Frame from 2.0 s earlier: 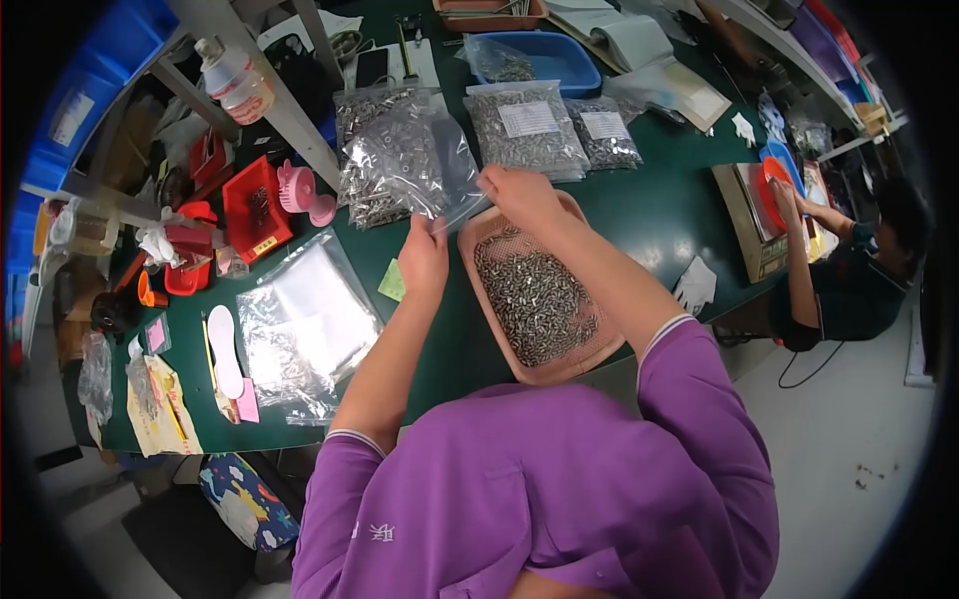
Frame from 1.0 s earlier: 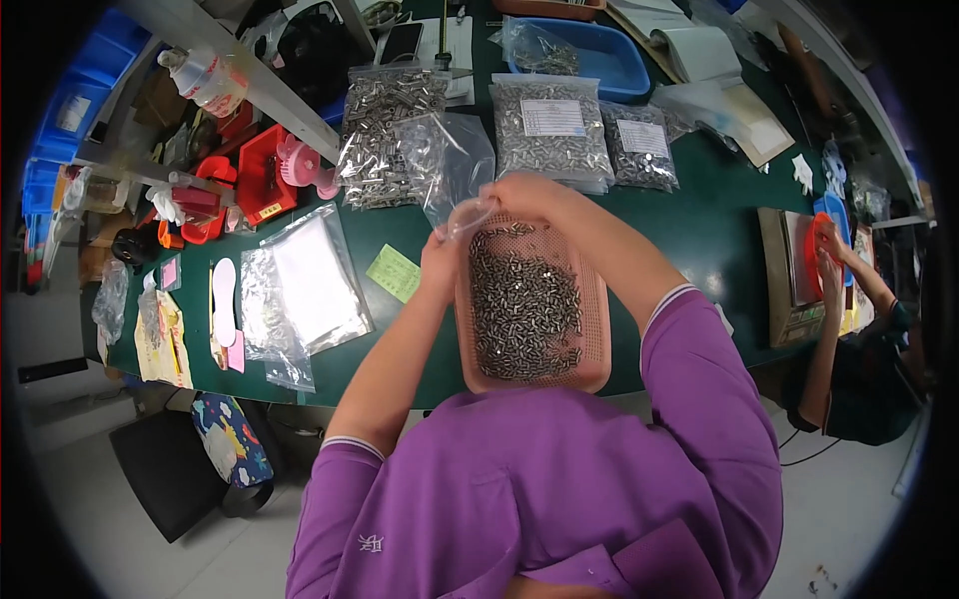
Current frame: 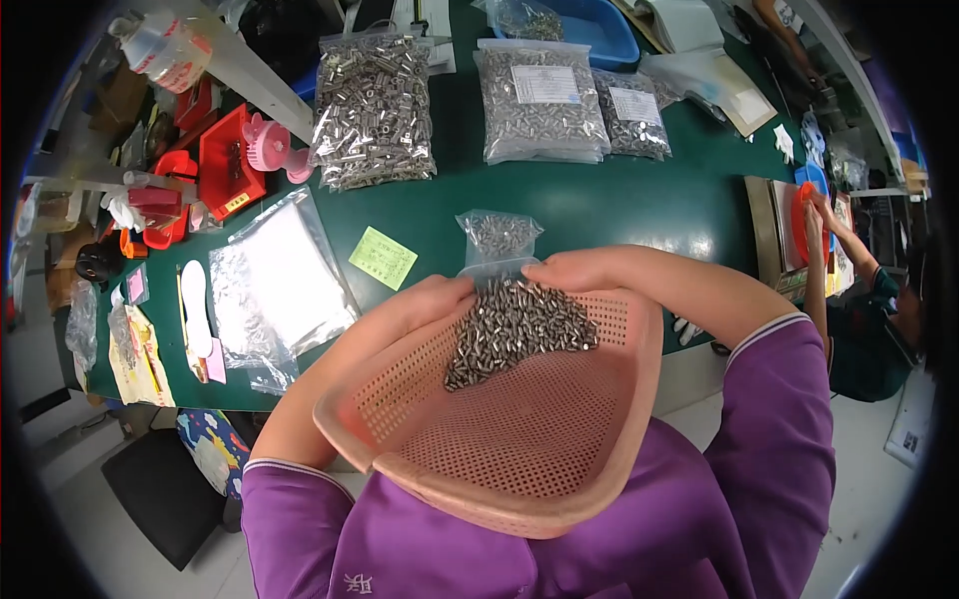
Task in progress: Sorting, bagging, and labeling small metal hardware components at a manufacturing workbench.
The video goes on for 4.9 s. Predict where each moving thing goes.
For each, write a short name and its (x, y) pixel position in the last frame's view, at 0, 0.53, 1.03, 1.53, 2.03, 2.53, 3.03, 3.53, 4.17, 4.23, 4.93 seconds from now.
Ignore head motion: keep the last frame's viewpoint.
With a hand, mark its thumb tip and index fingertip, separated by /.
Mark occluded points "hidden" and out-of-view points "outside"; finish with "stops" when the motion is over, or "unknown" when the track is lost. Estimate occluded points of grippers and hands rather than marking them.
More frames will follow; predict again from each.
clear zip bag of small metal parts: (499, 244) (503, 231) (512, 233) (511, 244) (510, 256) (410, 360) (326, 396) (330, 383) (328, 378) (329, 377) (271, 407)
pink perforated plastic basket: (502, 397) (511, 388) (509, 370) (542, 306) (649, 251) stops
left hand: (469, 298)/(488, 303) (500, 273)/(511, 286) (477, 253)/(501, 260) (480, 283)/(484, 266) (485, 289)/(492, 263) (367, 342)/(390, 322) (288, 399)/(308, 381) (301, 402)/(295, 383) (272, 366)/(267, 372) (277, 359)/(274, 371) (319, 345)/(321, 329)
right hand: (522, 276)/(533, 298) (540, 263)/(558, 283) (561, 283)/(561, 290) (621, 241)/(623, 244) (618, 300)/(623, 260) (445, 374)/(437, 355) (363, 399)/(344, 391) (378, 395)/(370, 381) (345, 377)/(353, 372) (337, 372)/(345, 367) (269, 375)/(269, 388)

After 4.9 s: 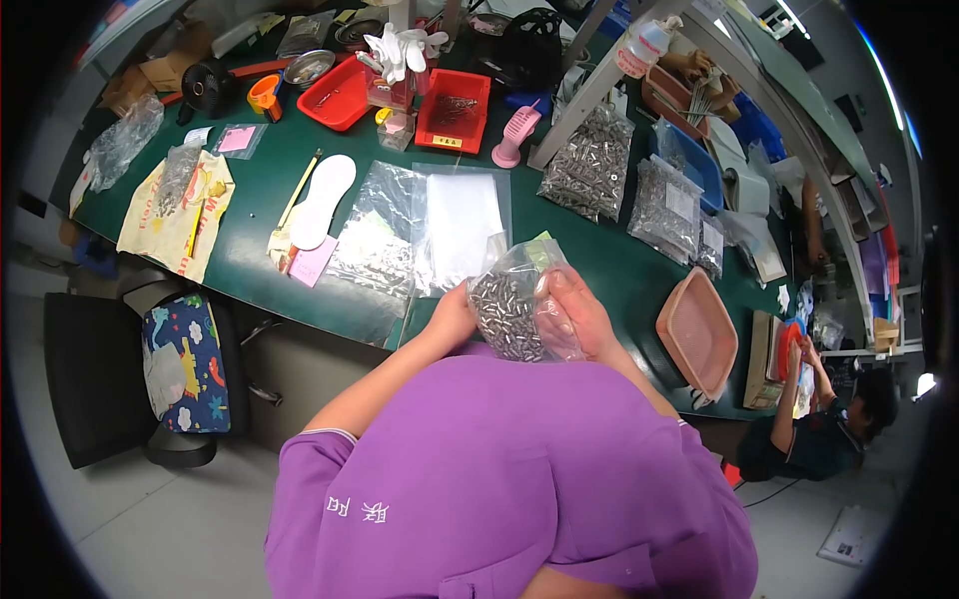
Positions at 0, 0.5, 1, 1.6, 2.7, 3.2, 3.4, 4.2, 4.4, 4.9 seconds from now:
clear zip bag of small metal parts: (520, 305) (522, 309) (519, 313) (523, 312) (507, 314) (522, 328) (515, 323) (481, 313) (474, 311) (466, 316)
clear plastic zip bag: hidden (465, 251) (447, 257) (446, 279) (444, 292) (442, 294) (443, 310) (438, 318) (432, 316) (441, 315)
left hand: (487, 296)/(487, 285) (469, 287)/(467, 281) (467, 288)/(462, 279) (479, 297)/(482, 269) (469, 333)/(461, 327) (477, 313)/(474, 308) (474, 334)/(468, 328) (464, 356)/(455, 343) (450, 344)/(444, 343) (432, 329)/(423, 334)
right hand: (556, 274)/(545, 286) (548, 291)/(536, 303) (545, 299)/(533, 310) (544, 288)/(536, 301) (523, 305)/(517, 313) (539, 325)/(529, 312) (537, 328)/(528, 313) (518, 319)/(507, 308) (511, 328)/(501, 308) (478, 347)/(464, 328)

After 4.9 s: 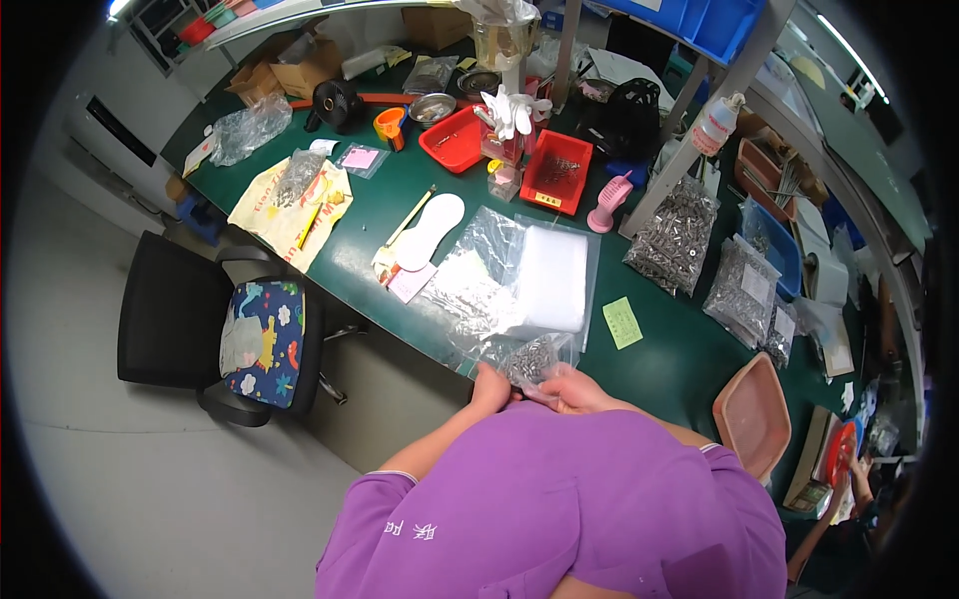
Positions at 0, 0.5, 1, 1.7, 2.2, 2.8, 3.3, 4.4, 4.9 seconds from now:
clear zip bag of small metal parts: (535, 361) (538, 371) (535, 374) (524, 377) (526, 373) (529, 369) (526, 365) (530, 357) (536, 359)
clear plastic zip bag: (512, 355) (520, 360) (532, 368) (524, 375) (526, 372) (528, 366) (526, 361) (529, 347) (533, 350)
left hand: (503, 366)/(494, 370) (500, 374)/(511, 361) (501, 373)/(522, 350) (520, 368)/(517, 358) (521, 368)/(506, 358) (512, 380)/(515, 361) (513, 375)/(514, 363) (507, 357)/(501, 352) (508, 355)/(507, 346)
right hand: (538, 388)/(530, 370) (547, 387)/(547, 391) (546, 359)/(541, 358) (539, 377)/(540, 372) (547, 375)/(556, 372) (548, 385)/(544, 374) (548, 381)/(554, 377) (553, 369)/(557, 362) (575, 367)/(566, 345)

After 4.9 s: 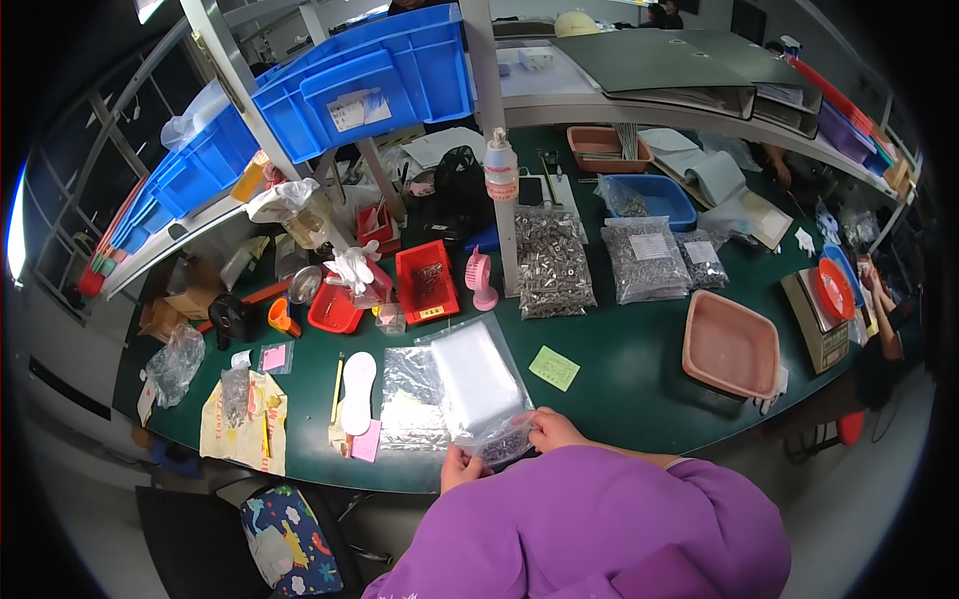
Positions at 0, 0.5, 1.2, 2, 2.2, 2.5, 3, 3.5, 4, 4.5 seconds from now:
clear zip bag of small metal parts: (505, 443) (501, 446) (499, 445) (500, 444) (500, 447) (507, 447) (507, 447) (507, 447) (507, 447) (486, 453)
clear plastic zip bag: (498, 439) (498, 442) (497, 443) (496, 443) (497, 446) (501, 448) (507, 447) (507, 447) (507, 447) (481, 451)
beige stapler: hidden hidden hidden hidden hidden hidden (286, 258) (316, 274) (562, 383) (592, 406)
left hand: (474, 458)/(470, 451) (490, 467)/(487, 441) (488, 466)/(477, 457) (471, 467)/(461, 460) (466, 471)/(453, 462) (470, 477)/(457, 472) (334, 444)/(328, 442) (347, 461)/(339, 457) (447, 482)/(440, 459) (472, 464)/(467, 456)
right hand: (534, 434)/(515, 421) (531, 449)/(506, 439) (524, 457)/(517, 449) (533, 451)/(532, 437) (535, 444)/(537, 431) (477, 351)/(480, 339) (307, 313)/(330, 298) (311, 277)/(315, 271) (577, 394)/(568, 375) (492, 465)/(489, 452)

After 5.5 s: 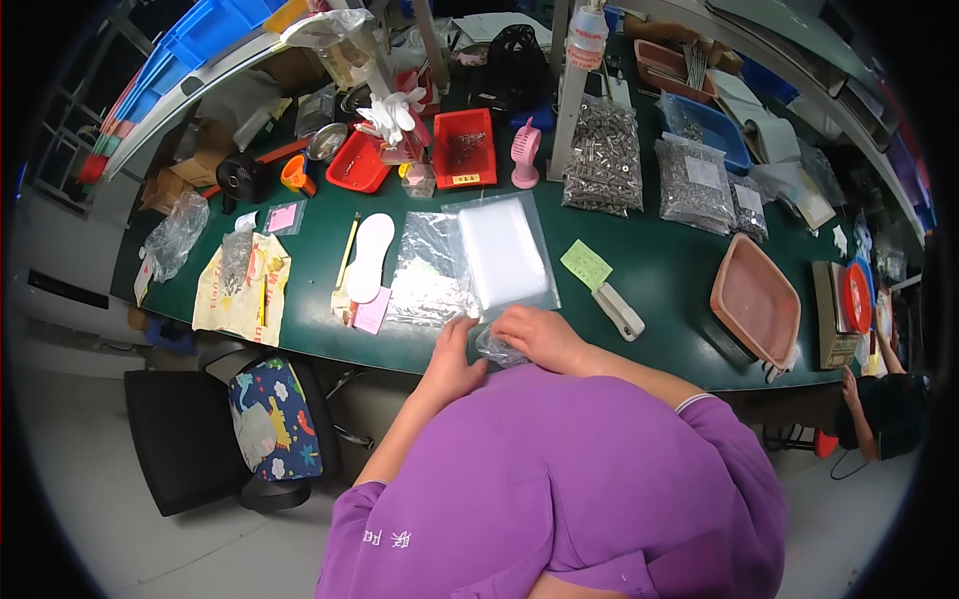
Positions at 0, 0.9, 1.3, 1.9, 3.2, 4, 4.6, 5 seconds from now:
left hand: (483, 361)/(478, 325) (490, 331)/(500, 328) (484, 343)/(489, 333) (492, 360)/(492, 369) (478, 363)/(475, 366) (491, 367)/(488, 363) (508, 363)/(499, 358) (464, 384)/(459, 382)
right hand: (505, 337)/(499, 333) (548, 319)/(549, 312) (547, 349)/(544, 334) (546, 354)/(543, 360) (545, 348)/(547, 342) (529, 362)/(530, 356) (520, 366)/(521, 360) (551, 369)/(554, 365)

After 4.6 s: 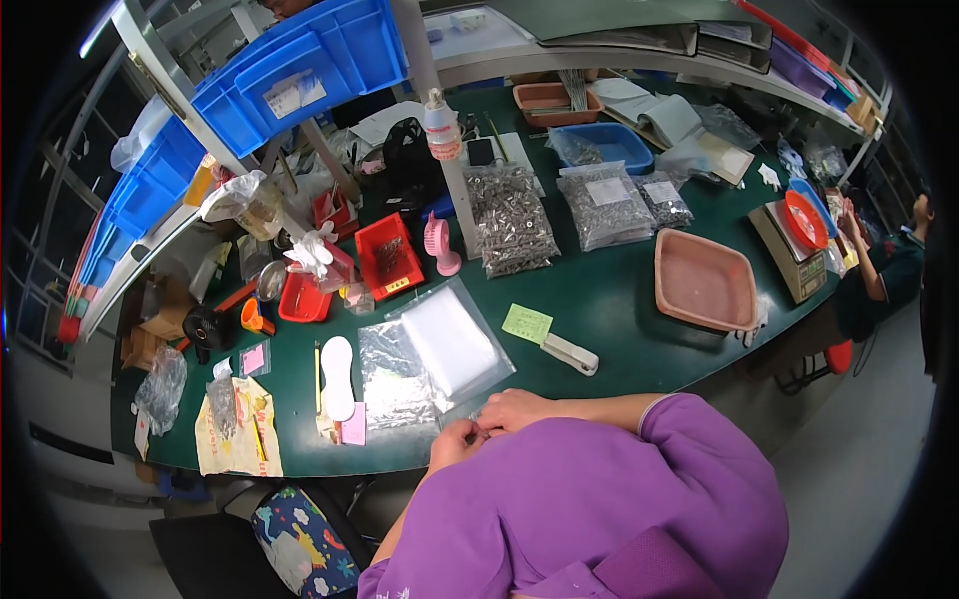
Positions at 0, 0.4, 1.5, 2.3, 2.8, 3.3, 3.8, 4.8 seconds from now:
clear zip bag of small metal parts: (484, 426) (486, 427) (487, 411) (483, 414) (464, 417) (460, 423) (465, 427) (476, 424)
left hand: (485, 436)/(477, 435) (453, 466)/(448, 465) (428, 444)/(402, 421) (468, 433)/(461, 420) (455, 421)/(443, 412) (458, 429)/(449, 422) (462, 429)/(453, 416) (472, 447)/(477, 428)
right hand: (495, 436)/(495, 430) (523, 429)/(525, 425) (523, 395)/(504, 358) (507, 408)/(492, 388) (463, 405)/(458, 403) (459, 424)/(447, 420) (452, 428)/(445, 427) (517, 425)/(504, 419)

